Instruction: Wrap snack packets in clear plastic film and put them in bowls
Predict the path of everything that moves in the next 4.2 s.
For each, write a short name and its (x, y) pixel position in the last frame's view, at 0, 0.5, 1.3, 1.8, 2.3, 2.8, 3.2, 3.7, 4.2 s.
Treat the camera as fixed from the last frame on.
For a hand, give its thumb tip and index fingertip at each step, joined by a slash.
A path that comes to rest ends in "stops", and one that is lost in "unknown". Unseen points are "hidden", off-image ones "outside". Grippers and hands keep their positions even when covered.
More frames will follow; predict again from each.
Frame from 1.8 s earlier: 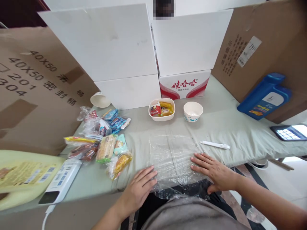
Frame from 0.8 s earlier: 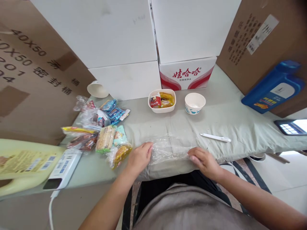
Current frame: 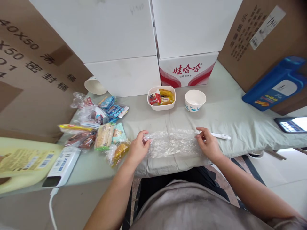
clear plastic film sheet: (173, 143) (174, 147) (167, 148) (171, 146) (174, 144) (175, 148) (183, 157) (171, 138) (179, 138)
left hand: (150, 140)/(148, 133) (155, 140)/(155, 136) (155, 150)/(152, 137) (147, 156)/(149, 156) (158, 142)/(157, 136) (167, 151)/(164, 142) (177, 159)/(183, 158) (172, 155)/(176, 145) (175, 137)/(176, 134)
right hand: (198, 135)/(196, 129) (195, 138)/(191, 135) (182, 160)/(181, 139) (199, 151)/(196, 151) (186, 144)/(185, 136) (200, 161)/(194, 150) (200, 175)/(193, 176) (174, 131)/(174, 127) (185, 129)/(184, 123)

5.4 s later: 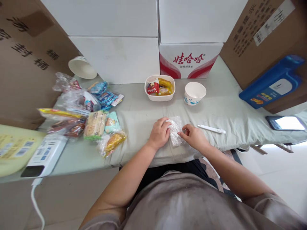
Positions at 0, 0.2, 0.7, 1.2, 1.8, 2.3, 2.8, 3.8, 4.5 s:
clear plastic film sheet: (176, 131) (174, 131) (176, 131) (175, 132) (182, 148) (177, 133) stops
left hand: (168, 128)/(170, 124) (167, 124)/(164, 121) (172, 130)/(172, 131) (165, 124)/(167, 124) (183, 147)/(182, 132) (181, 141)/(183, 130) (169, 127)/(171, 124) (173, 132)/(176, 121) (169, 131)/(175, 119)
right hand: (179, 133)/(183, 131) (178, 132)/(180, 127) (175, 130)/(177, 115) (187, 136)/(185, 136) (194, 181)/(191, 183) (187, 136)/(185, 136) (173, 118)/(171, 117) (181, 157)/(177, 142) (177, 129)/(174, 128)

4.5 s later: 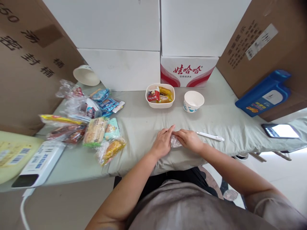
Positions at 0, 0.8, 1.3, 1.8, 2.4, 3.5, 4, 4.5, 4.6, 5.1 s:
clear plastic film sheet: (176, 140) (180, 136) (190, 99) (190, 102) stops
clear plastic film sheet: (110, 151) (110, 151) (110, 151) (110, 151) (161, 136) (162, 143) (169, 146) (165, 143) (165, 145) (163, 143)
yellow snack packet: (114, 149) (114, 149) (114, 149) (114, 149) (162, 139) (170, 142) (170, 140) (166, 142) (167, 142) (168, 134)
left hand: (169, 138)/(175, 126) (176, 142)/(177, 137) (169, 137)/(171, 137) (164, 138)/(167, 136) (160, 147)/(165, 141) (129, 150)/(125, 151) (156, 150)/(159, 146) (160, 153)/(161, 147) (150, 155)/(150, 152) (165, 135)/(169, 125)
right hand: (177, 137)/(174, 135) (184, 129)/(181, 127) (193, 103)/(189, 102) (194, 100)/(194, 101) (195, 140)/(189, 135) (191, 135)/(190, 131) (182, 150)/(180, 149) (170, 139)/(167, 132) (171, 137)/(170, 126) (176, 129)/(171, 127)

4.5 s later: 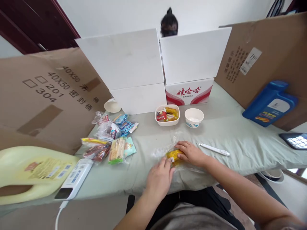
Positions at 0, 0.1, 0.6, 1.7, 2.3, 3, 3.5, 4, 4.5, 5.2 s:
clear plastic film sheet: (174, 158) (174, 160) (172, 158) (173, 151) (180, 165) (177, 156) (173, 157) stops
yellow snack packet: (175, 157) (176, 157) (175, 149) (171, 116) stops
left hand: (169, 168)/(170, 162) (160, 171)/(160, 167) (173, 150)/(176, 140) (155, 151)/(156, 150) (154, 185)/(158, 186) (160, 153)/(156, 148) (144, 148)/(140, 148) (161, 166)/(162, 163) (151, 171)/(152, 169) (150, 154)/(148, 154)
right hand: (178, 154)/(175, 147) (179, 152)/(177, 142) (183, 144)/(178, 142) (181, 147)/(181, 139) (210, 195)/(197, 171) (197, 151)/(197, 141) (182, 165)/(180, 149) stops

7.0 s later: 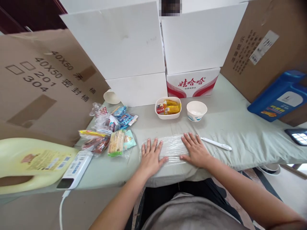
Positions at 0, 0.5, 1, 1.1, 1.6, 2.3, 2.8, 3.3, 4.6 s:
clear plastic film sheet: (172, 149) (173, 162) (172, 154) (172, 153) (173, 153) (185, 172) (170, 155) (174, 157) (175, 157)
left hand: (166, 157)/(162, 142) (146, 178)/(150, 174) (148, 153)/(149, 151) (147, 152)/(146, 149) (162, 165)/(156, 149) (184, 178)/(190, 172) (171, 172)/(171, 154) (169, 154)/(170, 154) (170, 161)/(174, 160)
right hand: (179, 158)/(182, 138) (203, 171)/(197, 170) (194, 145)/(195, 145) (195, 144)/(195, 142) (186, 168)/(185, 146) (208, 199)/(202, 207) (171, 146)/(169, 145) (174, 149)/(172, 143) (178, 155)/(176, 154)

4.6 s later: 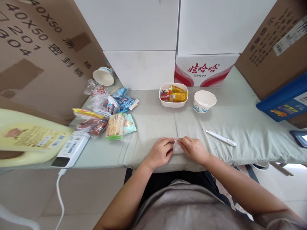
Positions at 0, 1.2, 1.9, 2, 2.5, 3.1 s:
clear plastic film sheet: (177, 146) (201, 97) hidden hidden hidden hidden
film-wrapped green cracker packet: (116, 127) (116, 127) (116, 127) (115, 126) (156, 130) (178, 138)
left hand: (172, 150)/(175, 149) (172, 145)/(174, 143) (145, 139)/(146, 135) (124, 136)/(119, 127) (141, 133)/(141, 126) (173, 143)/(174, 138)
right hand: (180, 144)/(178, 143) (203, 99)/(200, 98) (202, 105)/(203, 103) (209, 127)/(208, 125) (212, 136)/(209, 131) (184, 143)/(180, 137)

